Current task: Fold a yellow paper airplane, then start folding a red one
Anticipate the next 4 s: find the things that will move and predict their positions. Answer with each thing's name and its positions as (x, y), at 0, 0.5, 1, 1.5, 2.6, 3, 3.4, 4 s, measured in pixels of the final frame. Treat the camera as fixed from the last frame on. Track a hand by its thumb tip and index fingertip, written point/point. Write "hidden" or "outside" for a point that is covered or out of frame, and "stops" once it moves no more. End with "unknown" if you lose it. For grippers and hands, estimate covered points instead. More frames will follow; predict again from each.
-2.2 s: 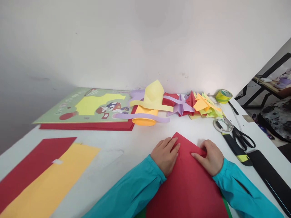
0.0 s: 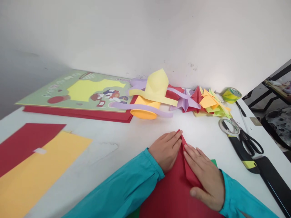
red paper sheet with pointed tip: (177, 189) (176, 190) (177, 191) (178, 193) (177, 196) stops
left hand: (178, 148)/(182, 140) (181, 148)/(183, 136) (182, 155)/(184, 136) (185, 159)/(183, 136) (186, 171)/(183, 137) stops
right hand: (188, 195)/(184, 154) (183, 196)/(182, 156) (183, 198)/(182, 156) (193, 186)/(184, 157) (186, 182)/(182, 155) stops

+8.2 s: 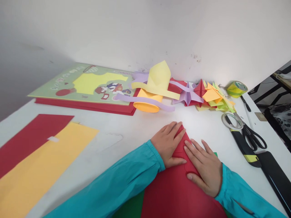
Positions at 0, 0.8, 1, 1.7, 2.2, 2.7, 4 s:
left hand: (187, 164)/(185, 130) (187, 169)/(184, 130) (188, 170)/(184, 131) (188, 170)/(184, 131) (188, 170)/(185, 131) (187, 169)/(184, 131) (187, 167)/(184, 130)

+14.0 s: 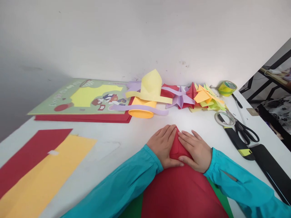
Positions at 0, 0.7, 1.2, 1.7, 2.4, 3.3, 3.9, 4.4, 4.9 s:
red paper sheet with pointed tip: (179, 185) (179, 185) (179, 185) (179, 187) (179, 188) (179, 189) stops
left hand: (184, 166)/(177, 129) (184, 166)/(177, 129) (185, 166)/(177, 130) (184, 160)/(178, 130) (185, 164)/(178, 130) stops
right hand: (178, 158)/(177, 138) (178, 158)/(177, 139) (178, 158)/(177, 138) (179, 157)/(177, 138) (182, 154)/(177, 138) (182, 154)/(177, 138) (182, 155)/(177, 139) (183, 156)/(178, 143) (188, 164)/(182, 150)

